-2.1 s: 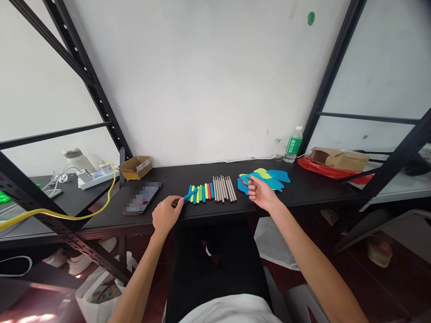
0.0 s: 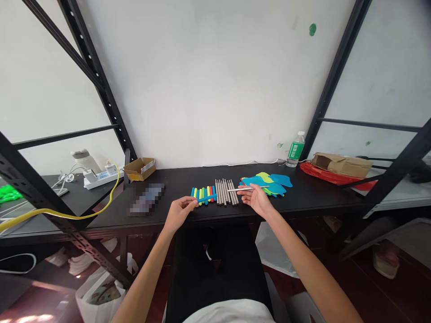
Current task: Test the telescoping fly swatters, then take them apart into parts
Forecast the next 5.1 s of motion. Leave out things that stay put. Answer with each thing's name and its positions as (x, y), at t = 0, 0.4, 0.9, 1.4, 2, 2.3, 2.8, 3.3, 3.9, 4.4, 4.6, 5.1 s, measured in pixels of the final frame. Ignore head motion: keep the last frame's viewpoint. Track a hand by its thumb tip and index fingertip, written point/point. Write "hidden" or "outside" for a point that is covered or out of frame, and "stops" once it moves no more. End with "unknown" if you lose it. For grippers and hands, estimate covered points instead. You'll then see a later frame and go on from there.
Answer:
gray telescoping rod: (242, 189) (241, 193) (244, 189) (243, 191) (241, 195) (241, 195) (245, 194) (249, 194) (252, 195) (249, 193) (243, 195) (240, 195)
right hand: (248, 184)/(242, 188) (245, 188)/(247, 190) (249, 183)/(245, 187) (251, 181)/(245, 187) (243, 188)/(242, 194) (242, 188)/(242, 194) (245, 187)/(245, 193) (251, 186)/(253, 192) (255, 186)/(257, 192) (252, 183)/(252, 191) (245, 187)/(243, 195) (242, 190)/(240, 195)

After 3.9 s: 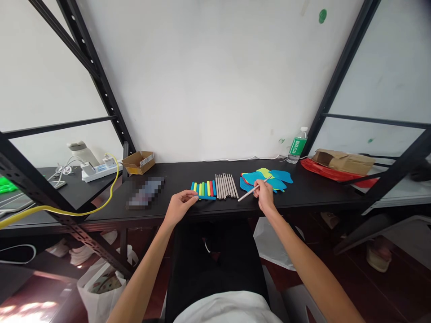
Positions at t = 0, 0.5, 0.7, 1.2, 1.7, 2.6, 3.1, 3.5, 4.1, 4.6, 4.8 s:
gray telescoping rod: (253, 190) (250, 188) (244, 190) (240, 190) (239, 190) (234, 194) (237, 191) (241, 189) (245, 188) (246, 186) (246, 184)
right hand: (255, 181)/(257, 187) (253, 178)/(252, 187) (246, 182)/(244, 190) (243, 184)/(240, 190) (241, 186)/(238, 190) (237, 191)/(233, 193) (239, 187)/(235, 191) (243, 182)/(241, 187) (249, 179)/(247, 186) (249, 179)/(248, 185) (250, 179)/(251, 182)

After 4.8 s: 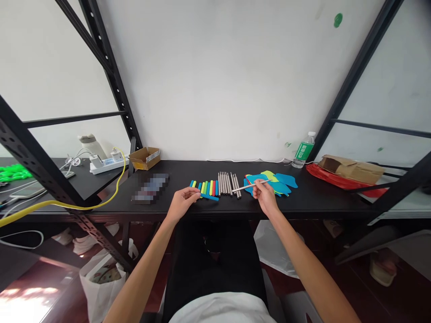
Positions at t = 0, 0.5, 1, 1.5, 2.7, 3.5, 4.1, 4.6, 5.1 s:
gray telescoping rod: (251, 186) (236, 166) (233, 171) (238, 169) (243, 168) (247, 169) (245, 169) (241, 169) (239, 169)
right hand: (255, 180)/(256, 184) (241, 164)/(238, 165) (240, 166)/(237, 167) (244, 166)/(241, 167) (247, 165)/(245, 167) (252, 165)/(250, 168) (250, 166)/(247, 168) (246, 166)/(244, 168) (244, 166)/(241, 167)

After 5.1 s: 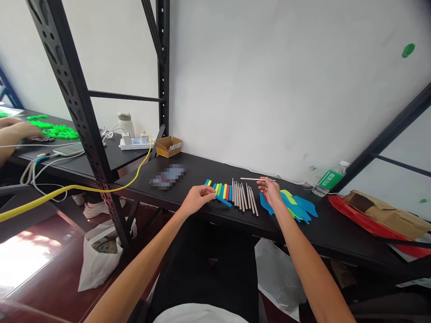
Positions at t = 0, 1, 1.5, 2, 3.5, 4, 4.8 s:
gray telescoping rod: (258, 179) (248, 179) (271, 193) (276, 200) (236, 213) (230, 221) (231, 220)
left hand: (217, 194)/(216, 195) (217, 194)/(216, 194) (215, 195)/(214, 195) (216, 194)/(216, 194) (231, 215)/(229, 219) (228, 224)/(232, 215) (227, 221)/(231, 212)
right hand: (264, 177)/(260, 178) (253, 174)/(252, 177) (282, 189)/(276, 191) (284, 191)/(277, 194) (234, 218)/(228, 218) (227, 228)/(229, 233) (231, 228)/(226, 230)

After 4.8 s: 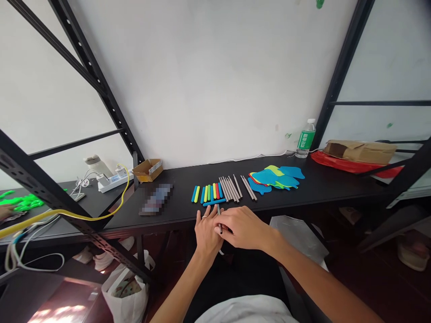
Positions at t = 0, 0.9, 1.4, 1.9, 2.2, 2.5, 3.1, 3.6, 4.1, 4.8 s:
gray telescoping rod: (220, 220) (224, 207) (227, 208) (242, 189) (237, 191) (237, 191) (235, 192) (240, 187) stops
left hand: (222, 220)/(225, 210) (216, 212)/(217, 208) (208, 211)/(208, 201) (206, 211)/(208, 204) (206, 211)/(207, 204) (205, 211)/(208, 205) (204, 211)/(208, 206) (203, 211)/(208, 206) (204, 211)/(208, 207) (203, 212)/(205, 203)
right hand: (220, 227)/(218, 231) (224, 213)/(220, 214) (225, 212)/(220, 212) (240, 187)/(235, 193) (238, 189)/(232, 191) (239, 188)/(233, 191) (241, 184)/(235, 191) (247, 179)/(241, 186) (248, 179)/(242, 187) (251, 177)/(246, 185)

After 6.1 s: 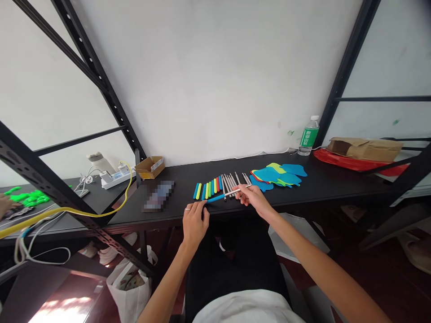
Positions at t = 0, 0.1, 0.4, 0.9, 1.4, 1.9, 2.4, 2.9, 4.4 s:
left hand: (205, 209)/(208, 201) (205, 209)/(207, 200) (205, 208)/(207, 200) (218, 195)/(218, 194) (215, 197)/(215, 196) (215, 197)/(217, 196) (216, 197)/(218, 194) (207, 190)/(211, 190) (209, 192)/(212, 191)
right hand: (238, 184)/(232, 191) (238, 184)/(233, 191) (243, 182)/(239, 185) (247, 184)/(244, 183) (247, 186)/(246, 188) (247, 185)/(251, 194) (250, 183)/(252, 193) (250, 183)/(247, 184) (248, 183)/(249, 192)

